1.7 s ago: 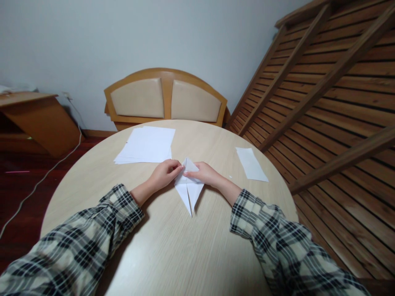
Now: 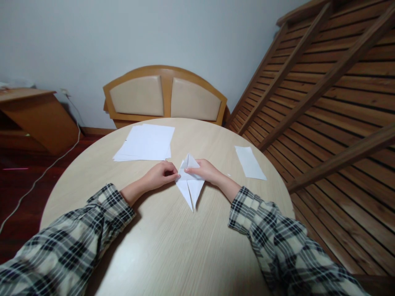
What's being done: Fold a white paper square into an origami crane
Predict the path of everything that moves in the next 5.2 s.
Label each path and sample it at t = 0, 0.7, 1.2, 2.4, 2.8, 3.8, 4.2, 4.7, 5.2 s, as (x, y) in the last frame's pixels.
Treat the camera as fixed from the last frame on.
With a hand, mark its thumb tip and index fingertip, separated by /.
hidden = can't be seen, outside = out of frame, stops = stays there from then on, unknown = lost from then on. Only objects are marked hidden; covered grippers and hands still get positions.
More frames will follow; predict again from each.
partly folded white origami crane: (190, 182) (190, 181) (190, 181) (188, 181) (186, 183) (179, 183) (178, 180) (179, 180) (181, 179)
left hand: (180, 175)/(175, 179) (180, 179)/(174, 181) (178, 179)/(175, 181) (180, 172)/(177, 177) (180, 173)/(170, 180) (181, 166)/(179, 171) (179, 164)/(176, 169) (177, 163)/(171, 170) (179, 164)/(172, 171)

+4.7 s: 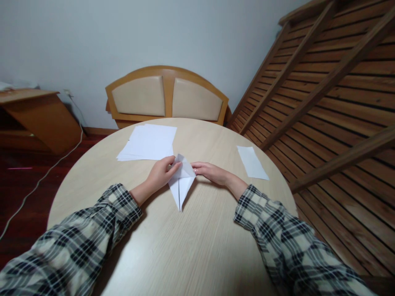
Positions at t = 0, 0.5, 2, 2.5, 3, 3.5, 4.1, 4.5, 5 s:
left hand: (179, 163)/(173, 170) (181, 164)/(175, 171) (178, 156)/(174, 169) (174, 153)/(178, 156) (173, 151)/(176, 155) (177, 151)/(182, 153) (180, 160)/(180, 165) (180, 158)/(183, 160) (185, 158)/(183, 164)
right hand: (191, 174)/(184, 171) (191, 174)/(186, 176) (181, 172)/(180, 155) (182, 173)/(179, 156) (180, 175)/(177, 156) (182, 176)/(180, 158) (185, 176)/(181, 159) (184, 176)/(181, 159) (178, 178)/(180, 163)

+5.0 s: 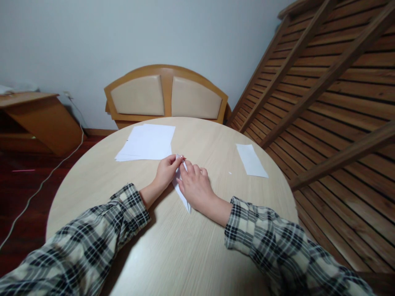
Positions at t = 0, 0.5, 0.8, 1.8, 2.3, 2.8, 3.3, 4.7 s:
right hand: (179, 177)/(180, 163) (189, 162)/(190, 170) (184, 165)/(189, 177) (184, 168)/(188, 176) (185, 164)/(187, 173) (185, 163)/(186, 173) (185, 164)/(185, 172) (182, 170)/(189, 175)

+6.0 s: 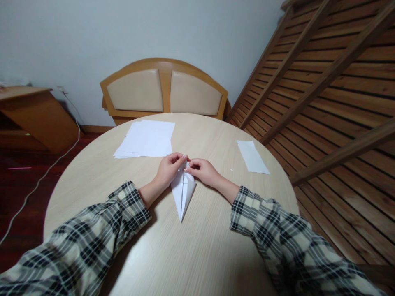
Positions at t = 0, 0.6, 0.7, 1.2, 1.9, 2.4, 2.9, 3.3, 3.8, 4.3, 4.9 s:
left hand: (187, 158)/(187, 162) (185, 154)/(187, 162) (185, 152)/(187, 162) (185, 154)/(184, 161) (185, 155)/(184, 163) (189, 160)/(184, 168) (186, 155)/(185, 165) (189, 164)/(183, 169) (188, 160)/(184, 166) stops

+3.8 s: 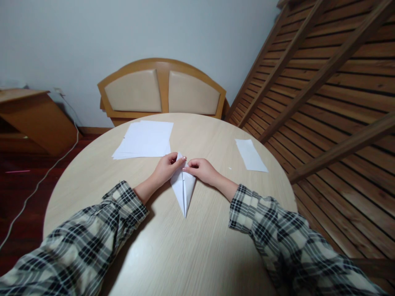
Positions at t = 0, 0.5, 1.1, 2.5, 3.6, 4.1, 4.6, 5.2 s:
partly folded white origami crane: (183, 183) (183, 183) (185, 178) (186, 171) stops
left hand: (186, 160)/(182, 165) (187, 162)/(183, 167) (186, 159)/(185, 166) (186, 166)/(185, 160) (185, 169)/(183, 160) stops
right hand: (182, 169)/(189, 174) (183, 170)/(188, 174) (183, 165)/(190, 170) (189, 163)/(195, 168) (193, 171)/(193, 171) stops

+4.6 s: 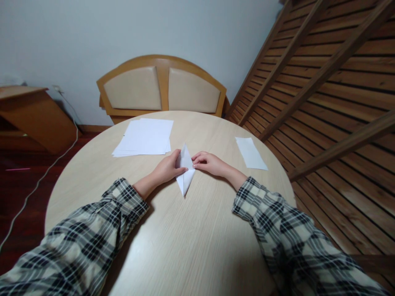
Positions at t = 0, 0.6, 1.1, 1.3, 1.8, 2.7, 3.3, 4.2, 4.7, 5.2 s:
partly folded white origami crane: (185, 171) (184, 171) (184, 171) (182, 172) (182, 174) (179, 179) (185, 173) stops
left hand: (186, 169)/(183, 158) (186, 169)/(184, 156) (188, 165)/(183, 160) (187, 162)/(184, 164) (189, 162)/(185, 164) (186, 153)/(184, 164) (188, 161)/(184, 160) (189, 172)/(184, 169) stops
right hand: (192, 167)/(193, 168) (192, 167)/(194, 169) (190, 166)/(193, 168) (189, 167)/(192, 169) (188, 166)/(192, 170) (184, 169)/(190, 173) (190, 164)/(192, 168) (194, 170)/(196, 170) (191, 174)/(195, 167) (188, 185)/(189, 159)

